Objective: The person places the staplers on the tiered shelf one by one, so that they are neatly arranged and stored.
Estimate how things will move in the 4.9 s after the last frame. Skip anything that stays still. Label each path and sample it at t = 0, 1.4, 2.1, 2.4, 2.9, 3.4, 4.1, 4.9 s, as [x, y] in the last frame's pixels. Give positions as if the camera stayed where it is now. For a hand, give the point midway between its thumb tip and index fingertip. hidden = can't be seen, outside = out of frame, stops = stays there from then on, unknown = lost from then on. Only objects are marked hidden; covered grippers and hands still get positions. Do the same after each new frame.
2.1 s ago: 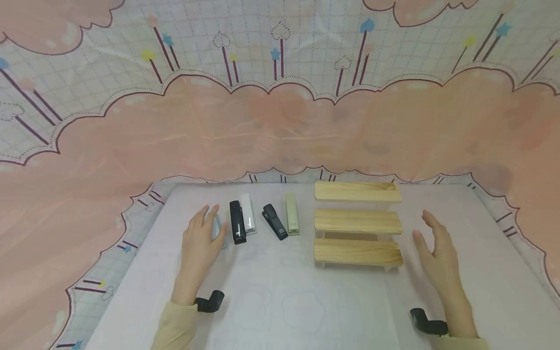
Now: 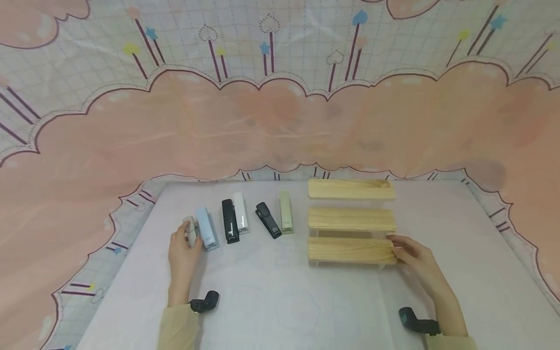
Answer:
gray stapler: [190, 230] [187, 231] [183, 231] [180, 228] [180, 221] [186, 213] [205, 200] [240, 187]
left hand: [187, 230] [182, 230] [175, 231] [171, 228] [172, 220] [178, 212] [195, 200] [231, 187]

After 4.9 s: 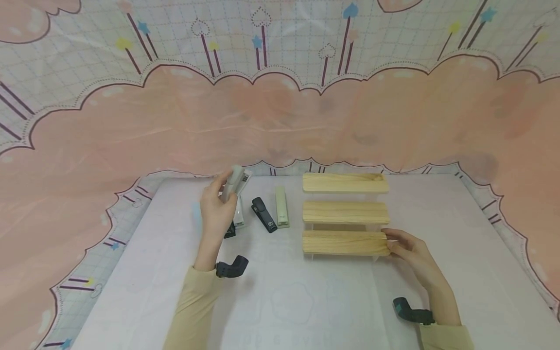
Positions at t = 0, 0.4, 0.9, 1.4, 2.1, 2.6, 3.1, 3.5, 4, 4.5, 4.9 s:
gray stapler: [235, 182] [254, 177] [278, 170] [308, 168] [337, 166] [355, 168] [369, 172] [375, 174] stops
left hand: [226, 182] [246, 177] [271, 170] [299, 168] [328, 165] [345, 165] [357, 168] [366, 170] [369, 173] [371, 173] [364, 173]

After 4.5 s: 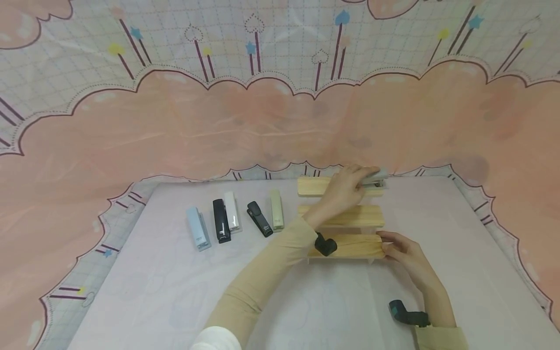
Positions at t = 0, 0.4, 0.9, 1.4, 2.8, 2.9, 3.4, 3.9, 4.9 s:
left hand: [365, 177] [358, 176] [344, 177] [313, 177] [222, 201] [218, 204] [197, 218] [184, 226] [189, 227]

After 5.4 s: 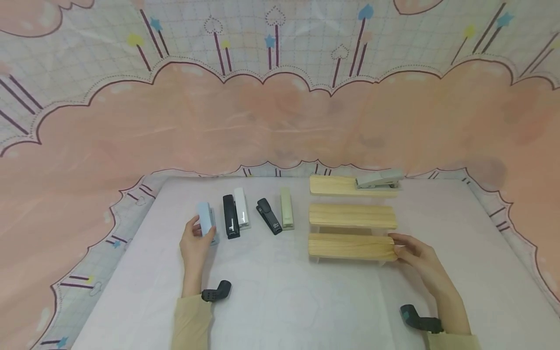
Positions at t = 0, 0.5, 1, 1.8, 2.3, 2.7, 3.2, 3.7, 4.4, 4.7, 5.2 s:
light blue stapler: [207, 221] [206, 220] [203, 219] [205, 212] [210, 208] [223, 202] [246, 193] [265, 189] [289, 181] [298, 178] [310, 176]
left hand: [199, 222] [197, 224] [195, 222] [195, 216] [202, 211] [214, 206] [237, 197] [254, 193] [277, 182] [285, 179] [295, 177]

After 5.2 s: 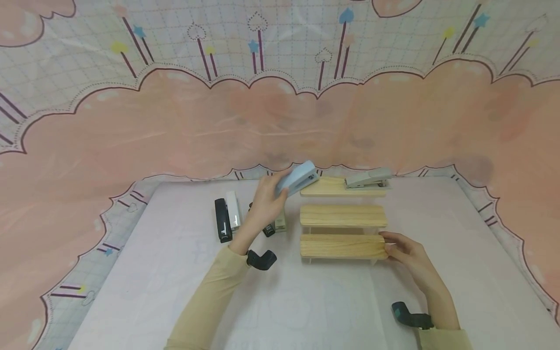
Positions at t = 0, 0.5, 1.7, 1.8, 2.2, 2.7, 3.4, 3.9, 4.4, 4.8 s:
light blue stapler: [297, 178] [308, 177] [320, 177] stops
left hand: [284, 179] [294, 174] [309, 173] [310, 173] [310, 174] [309, 174] [285, 171] [267, 180] [248, 191] [232, 203]

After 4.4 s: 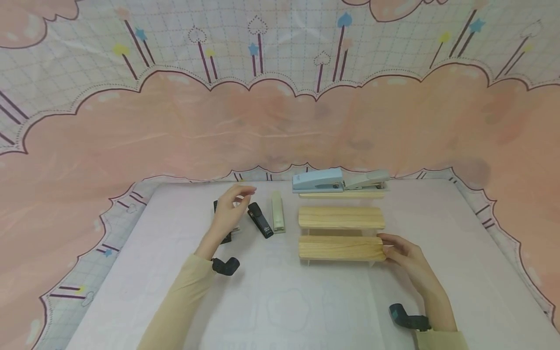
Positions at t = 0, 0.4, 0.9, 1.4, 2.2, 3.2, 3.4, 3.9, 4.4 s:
left hand: [247, 192] [231, 204] [209, 210] [207, 217] [214, 218] [211, 219] stops

